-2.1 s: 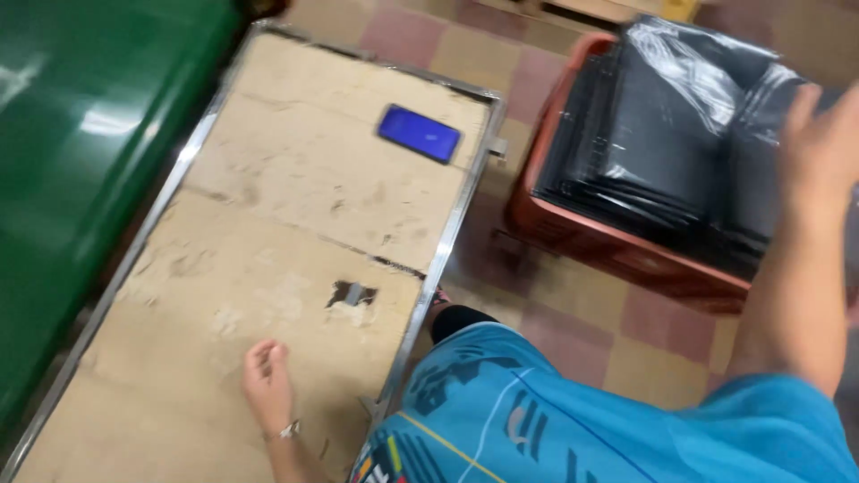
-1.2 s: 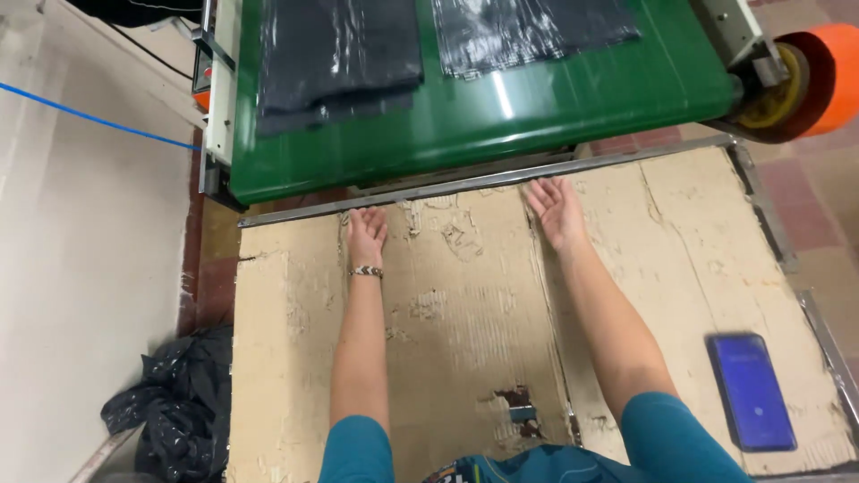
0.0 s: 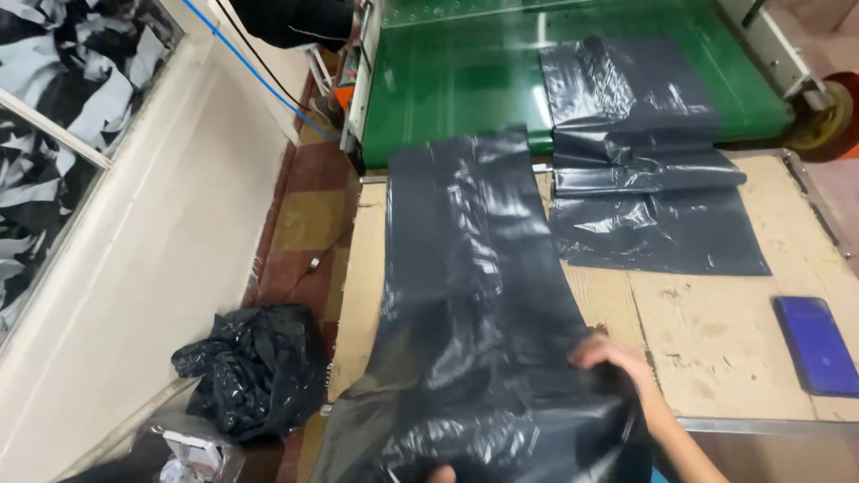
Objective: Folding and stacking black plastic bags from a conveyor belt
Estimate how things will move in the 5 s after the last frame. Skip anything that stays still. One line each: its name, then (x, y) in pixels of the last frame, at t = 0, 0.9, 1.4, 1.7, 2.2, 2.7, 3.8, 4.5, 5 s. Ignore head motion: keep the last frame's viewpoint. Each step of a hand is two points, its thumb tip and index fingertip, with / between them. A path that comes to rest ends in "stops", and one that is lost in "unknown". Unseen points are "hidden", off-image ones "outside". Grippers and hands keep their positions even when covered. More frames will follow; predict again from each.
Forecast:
black plastic bag: (476, 322) (473, 230) (463, 240) (465, 242) (467, 246) (469, 263) (467, 297) (475, 304) (477, 308)
right hand: (595, 363)/(581, 369) (551, 279)/(573, 269) (558, 313)/(563, 295) (554, 304)/(560, 307) (545, 304)/(554, 307) (533, 252)/(545, 238) (553, 264)/(566, 263) (563, 337)/(554, 317) (551, 365)/(547, 355)

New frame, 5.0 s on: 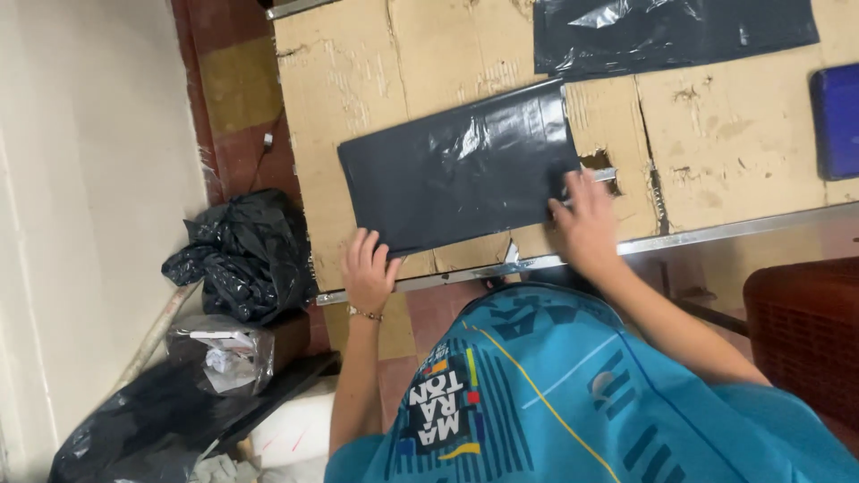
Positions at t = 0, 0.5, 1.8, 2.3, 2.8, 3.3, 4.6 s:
black plastic bag: (459, 168) (490, 197) (416, 148) stops
black plastic bag: (671, 32) (671, 32) outside outside outside outside (658, 28)
left hand: (400, 257)/(387, 247) (485, 261)/(477, 256) (589, 81)/(567, 39) (603, 61)/(574, 35) (612, 115)/(617, 104) (637, 338)/(622, 347) (591, 23)/(601, 31)
right hand: (551, 215)/(545, 206) (492, 269)/(478, 259) (735, 13)/(801, 4) outside outside outside outside

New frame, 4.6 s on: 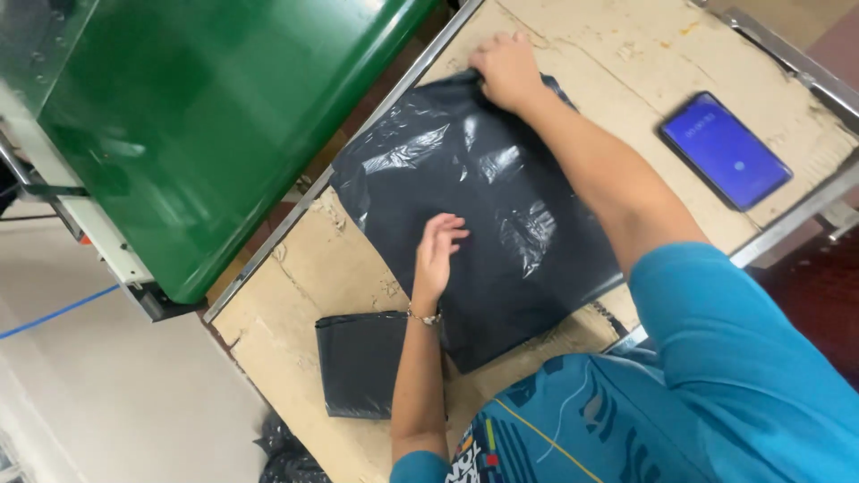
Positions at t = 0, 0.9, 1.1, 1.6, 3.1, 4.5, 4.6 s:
black plastic bag: (483, 215) (516, 259) (530, 252) (587, 254) (487, 312) (366, 395) (398, 408)
left hand: (431, 227)/(446, 215) (498, 360)/(482, 351) (508, 342)/(501, 347) (611, 357)/(595, 349) (421, 408)/(393, 405) (330, 362)/(315, 353) (361, 402)/(348, 393)
right hand: (487, 80)/(479, 67) (631, 256)/(612, 246) (569, 322)/(549, 298) (582, 362)/(577, 326) (534, 291)/(526, 287) (390, 419)/(367, 371) (411, 391)/(400, 346)

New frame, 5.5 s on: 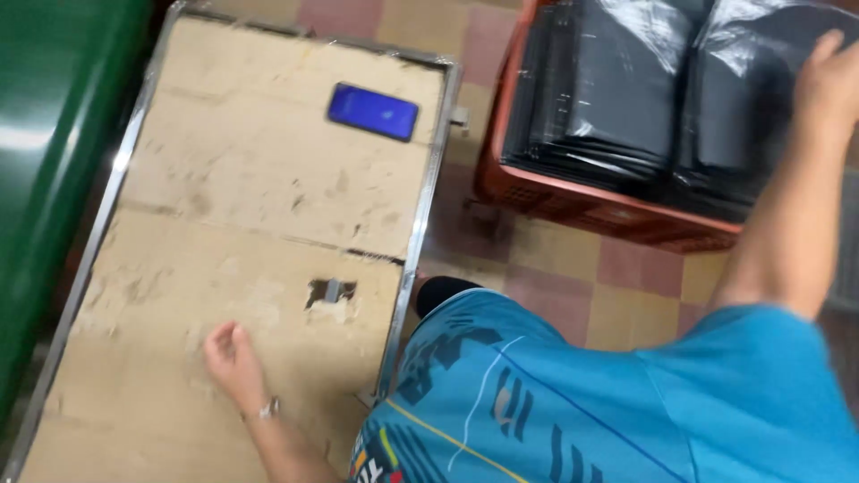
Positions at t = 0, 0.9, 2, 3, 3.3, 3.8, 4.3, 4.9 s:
black plastic bag: hidden outside (62, 425) (203, 423) outside (142, 471) (134, 407) (161, 429)
left hand: (234, 333)/(228, 329) (115, 386)/(130, 375) (295, 438)/(294, 432) outside outside outside outside (214, 400)/(164, 419)
right hand: (801, 54)/(840, 22) (312, 247)/(301, 243) (180, 371)/(181, 333) (291, 349)/(294, 336) (310, 369)/(313, 354) (168, 242)/(171, 271) (269, 329)/(262, 300) (170, 329)/(155, 290)

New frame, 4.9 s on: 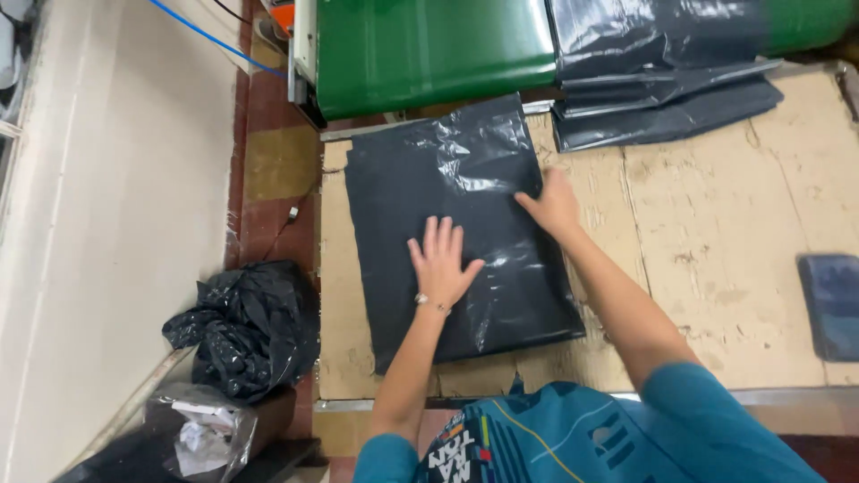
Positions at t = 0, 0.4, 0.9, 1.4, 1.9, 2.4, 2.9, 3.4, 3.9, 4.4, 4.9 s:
black plastic bag: (456, 235) (461, 243) (468, 270) (464, 296) (461, 299) (468, 302) (505, 324) (518, 309) (417, 269) stops
black plastic bag: (662, 70) (662, 70) (662, 70) (662, 70) (662, 70) (662, 70) (662, 70) (662, 70) (602, 87) (613, 84) (622, 109)
left hand: (481, 262)/(458, 230) (487, 255)/(475, 229) (397, 248)/(400, 232) (368, 318)/(351, 296) (362, 339)/(365, 329) (403, 374)/(400, 354) (463, 311)/(467, 318) (454, 283)/(439, 281) (454, 192)/(441, 185) (556, 143)/(537, 141) (523, 170)/(509, 155)
right hand: (519, 199)/(549, 175) (508, 178)/(533, 164) (547, 241)/(552, 222) (576, 294)/(559, 272) (578, 309)/(565, 304) (532, 351)/(521, 336) (501, 381)/(496, 372) (564, 337)/(551, 338) (737, 118)/(770, 112) (734, 119)/(751, 119) (794, 183)/(804, 191)

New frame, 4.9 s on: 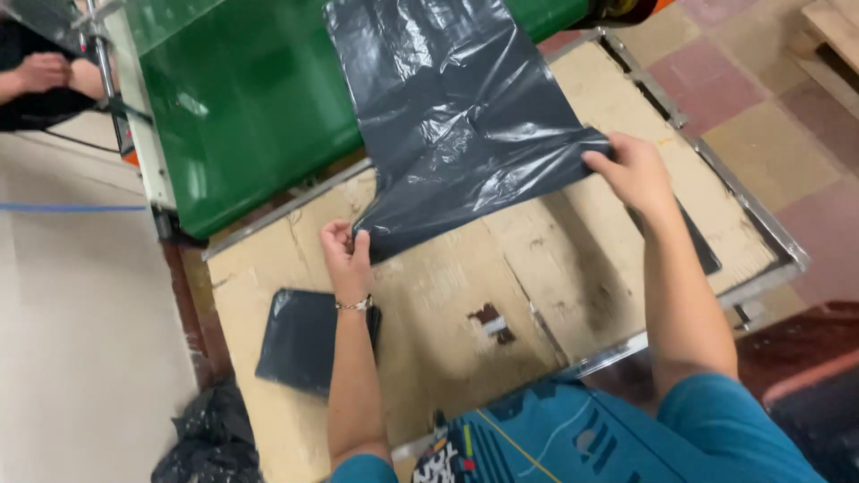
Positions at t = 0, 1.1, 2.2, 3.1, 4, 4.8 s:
black plastic bag: (456, 127) (554, 406) (496, 215) (507, 272) (571, 277) (472, 328)
left hand: (364, 230)/(346, 222) outside/(401, 451) (472, 225)/(464, 210) (435, 288)/(408, 271) (506, 240)/(506, 252) (387, 358)/(381, 347)
right hand: (579, 158)/(593, 160) (764, 327)/(746, 293) (531, 125)/(534, 90) (610, 297)/(593, 283) (600, 319)/(592, 316) (513, 338)/(522, 330)

